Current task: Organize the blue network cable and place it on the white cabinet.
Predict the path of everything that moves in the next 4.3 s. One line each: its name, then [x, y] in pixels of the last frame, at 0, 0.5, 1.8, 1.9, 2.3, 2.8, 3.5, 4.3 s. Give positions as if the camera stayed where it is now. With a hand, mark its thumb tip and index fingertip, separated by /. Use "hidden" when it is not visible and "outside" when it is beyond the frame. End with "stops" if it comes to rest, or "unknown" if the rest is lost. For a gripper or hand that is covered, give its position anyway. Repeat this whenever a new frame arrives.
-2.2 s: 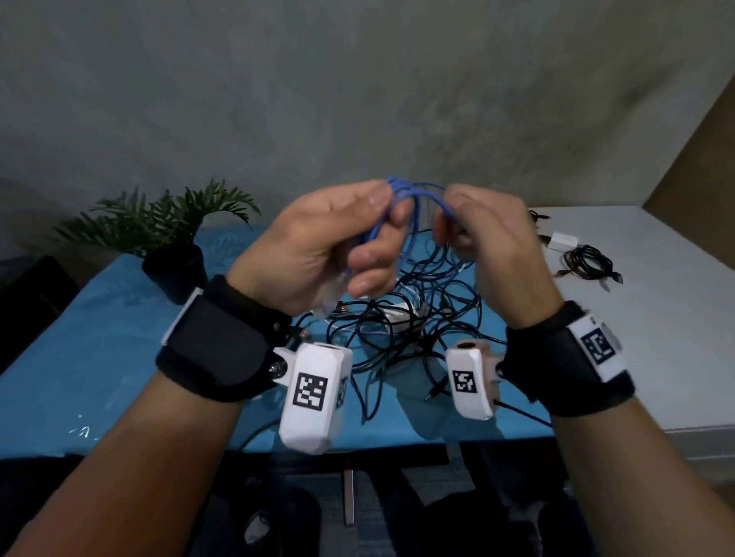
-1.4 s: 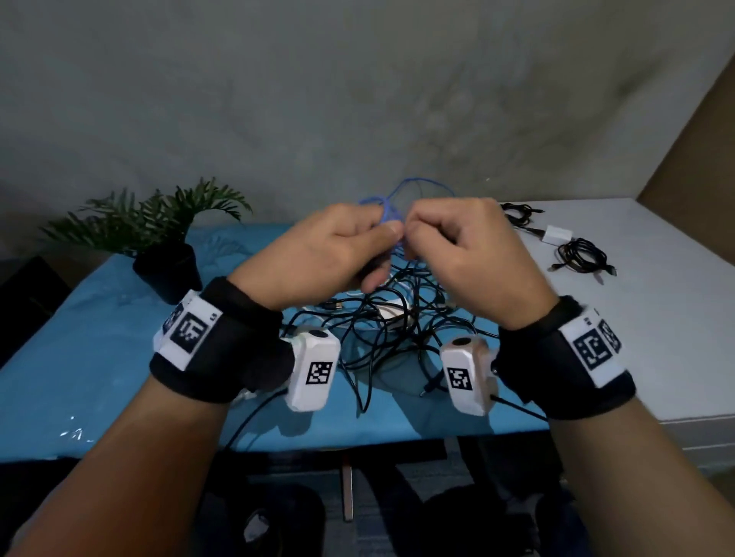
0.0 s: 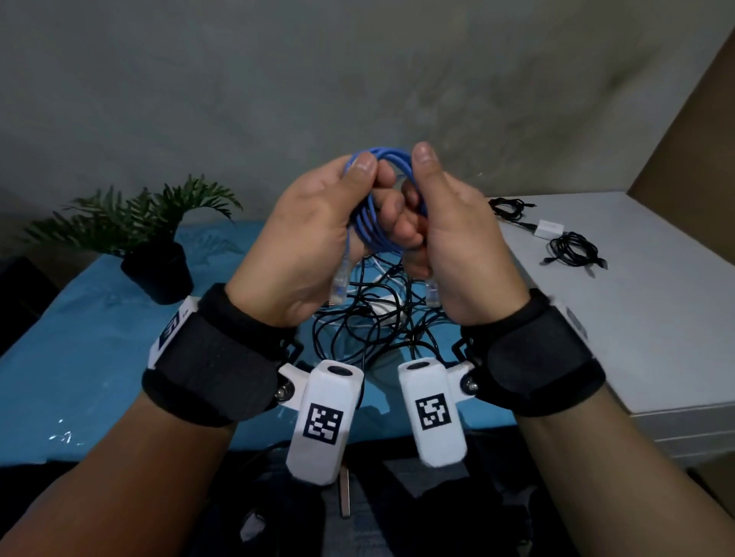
blue network cable: [382, 198] [409, 198] [384, 198] [380, 200] [369, 217] [408, 211] [376, 207] [374, 172]
left hand: [372, 164]/[395, 189] [378, 204]/[368, 218] [391, 210]/[382, 205] [387, 209]/[374, 201] [366, 218]/[371, 233] [387, 200]/[350, 251] [348, 161]/[359, 173] [340, 130]/[361, 148]
right hand: [421, 147]/[411, 200] [441, 142]/[450, 205] [419, 156]/[425, 212] [406, 163]/[415, 215] [376, 186]/[382, 233] [429, 164]/[437, 207] [409, 208]/[378, 195] [409, 173]/[397, 194]

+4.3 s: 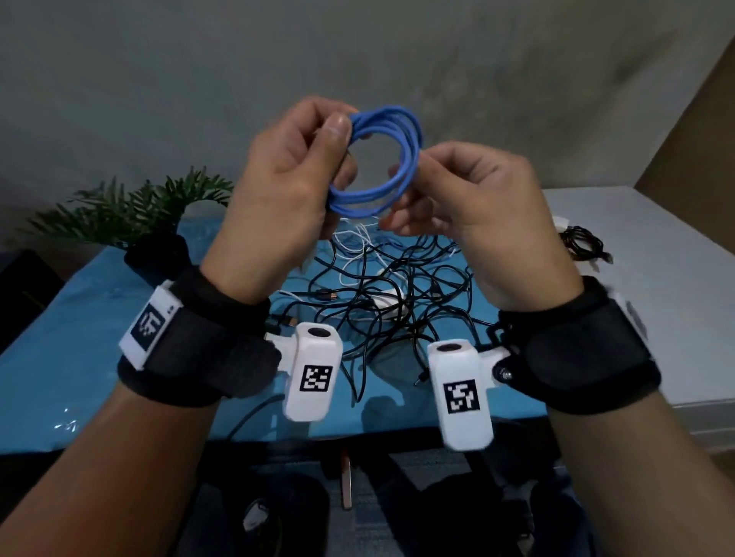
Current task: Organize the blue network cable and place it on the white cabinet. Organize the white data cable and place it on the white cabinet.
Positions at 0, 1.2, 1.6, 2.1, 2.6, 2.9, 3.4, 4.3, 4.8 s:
blue network cable: [374, 161] [382, 178] [363, 186] [395, 174] [411, 194] [479, 187] [635, 245] [617, 267] [617, 267]
tangle of black cables: [385, 308] [385, 308] [385, 308] [385, 308] [385, 308] [385, 308] [385, 308] [385, 308] [400, 291]
left hand: [341, 118]/[362, 136] [349, 135]/[346, 144] [342, 132]/[330, 169] [369, 193]/[370, 189] [398, 216]/[389, 225] [410, 251]/[401, 260] [428, 277]/[422, 286] [397, 285]/[394, 289] [395, 321]/[382, 317]
right hand: [411, 162]/[399, 184] [359, 187]/[366, 225] [421, 194]/[388, 188] [446, 161]/[443, 159] [422, 198]/[407, 205] [493, 186]/[482, 196] [633, 255]/[625, 253] [518, 254]/[522, 261] [389, 324]/[407, 328]

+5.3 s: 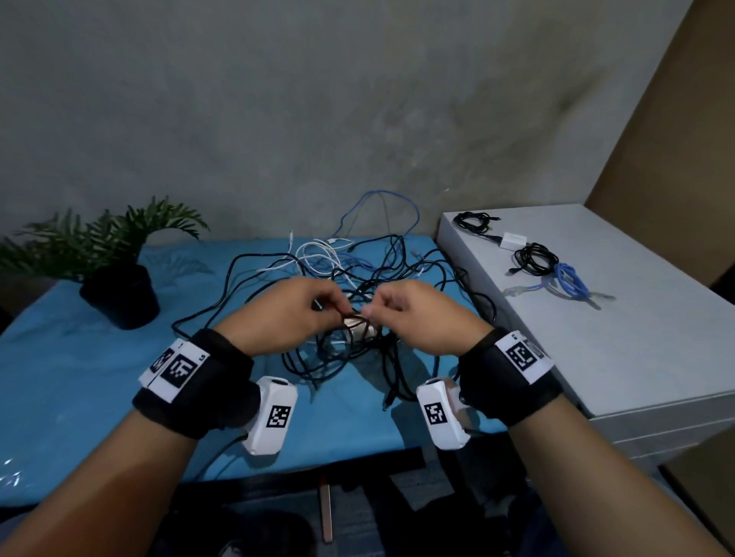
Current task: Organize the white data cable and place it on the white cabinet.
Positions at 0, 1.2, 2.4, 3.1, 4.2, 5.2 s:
white data cable: hidden [304, 343] [252, 256] [316, 208] [214, 169] [252, 177]
tangle of black cables: [356, 319] [343, 314] [343, 317] [336, 325] [368, 301] [349, 326]
left hand: [344, 317]/[352, 317] [276, 336]/[260, 330] [201, 220]/[204, 218] [312, 214]/[317, 196] [132, 104]/[186, 119] [333, 278]/[335, 291]
right hand: [360, 309]/[380, 323] [378, 246]/[379, 243] [324, 277]/[322, 299] [330, 223]/[315, 234] [326, 285]/[353, 245] [307, 216]/[297, 217]

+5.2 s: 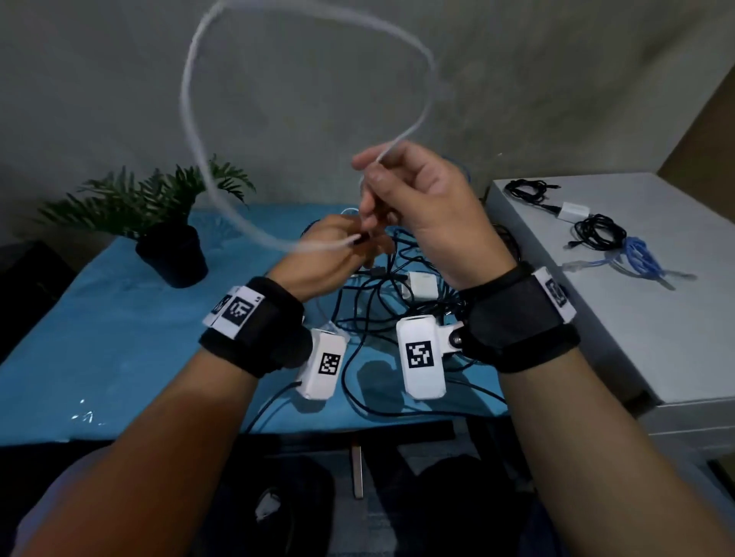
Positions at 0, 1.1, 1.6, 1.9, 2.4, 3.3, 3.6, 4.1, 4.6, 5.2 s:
white data cable: [310, 126] [260, 162] [266, 174] [299, 179] [412, 213] [404, 229] [424, 228] [417, 217] [413, 213] [393, 187]
tangle of black cables: [402, 293] [417, 268] [412, 273] stops
left hand: [386, 242]/[389, 256] [284, 118]/[306, 140] [303, 142]/[328, 165] [295, 135]/[319, 159] [343, 182]/[343, 223] [405, 180]/[389, 214] [389, 178]/[391, 222] [395, 168]/[424, 154] [386, 161]/[425, 195] [341, 126]/[390, 134]
right hand: [368, 170]/[358, 171] [376, 245]/[367, 230] [384, 208]/[374, 208] [382, 202]/[373, 204] [499, 168]/[495, 196] [414, 172]/[410, 185] [459, 146]/[446, 162] [429, 180]/[414, 198] [445, 164]/[429, 172] [404, 202]/[390, 223]

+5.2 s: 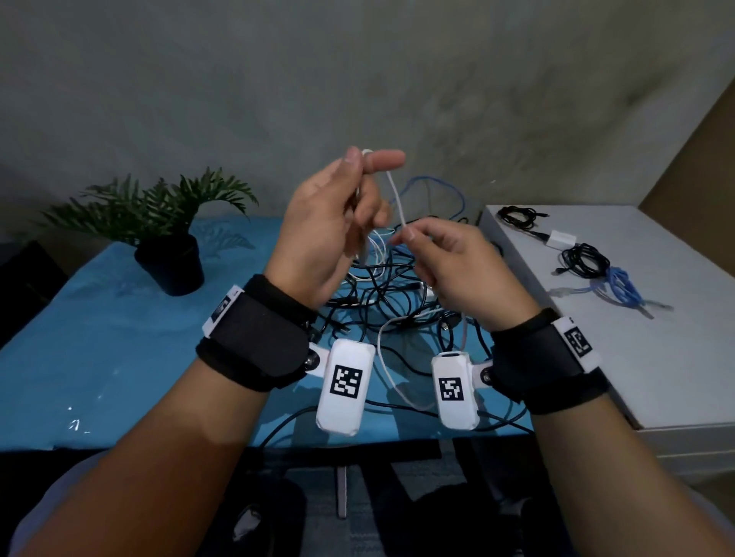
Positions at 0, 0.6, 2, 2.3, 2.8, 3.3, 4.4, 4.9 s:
white data cable: [396, 212] [381, 232] [416, 322] [429, 324] [470, 244] [427, 217] [430, 234] [433, 209]
left hand: [352, 154]/[397, 164] [374, 182]/[401, 213] [422, 192]/[443, 211] [463, 242]/[457, 280] [463, 198]/[469, 234] [415, 167]/[467, 158] [457, 239]/[407, 257] [436, 165]/[453, 216]
right hand: [406, 226]/[391, 245] [395, 241]/[393, 275] [420, 260]/[436, 291] [451, 265]/[460, 284] [500, 211]/[488, 247] [449, 243]/[428, 210] [443, 264]/[437, 274] [489, 188]/[462, 191]

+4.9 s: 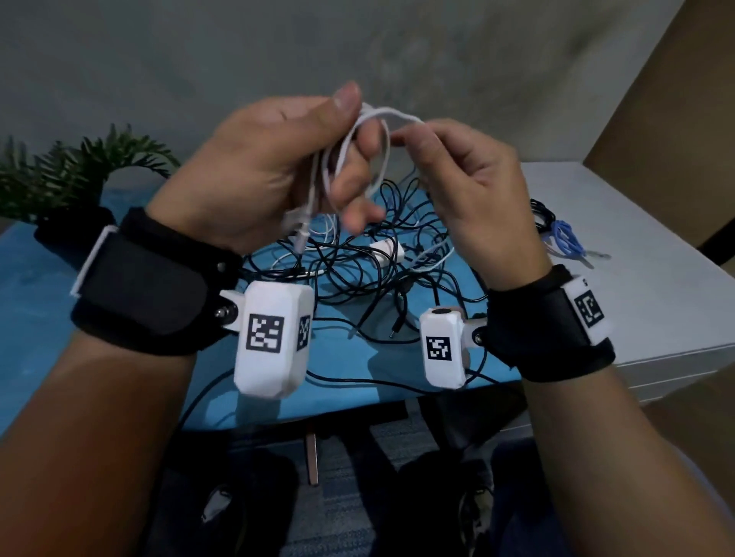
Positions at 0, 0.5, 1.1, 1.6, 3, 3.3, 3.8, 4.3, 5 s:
white data cable: [356, 155] [366, 153] [376, 173] [376, 193] [405, 203] [395, 203] [376, 128] [350, 118] [401, 179]
left hand: [352, 100]/[375, 160] [351, 79]/[367, 123] [378, 106]/[376, 160] [381, 124]/[394, 172] [407, 130]/[410, 180] [408, 131]/[409, 171] [364, 73]/[423, 74] [361, 134]/[366, 139] [407, 153]/[412, 191]
right hand: [417, 129]/[391, 135] [397, 129]/[362, 163] [402, 136]/[385, 159] [403, 129]/[399, 170] [419, 122]/[420, 148] [413, 121]/[416, 146] [423, 141]/[394, 172] [345, 207]/[348, 236] [450, 122]/[438, 173]

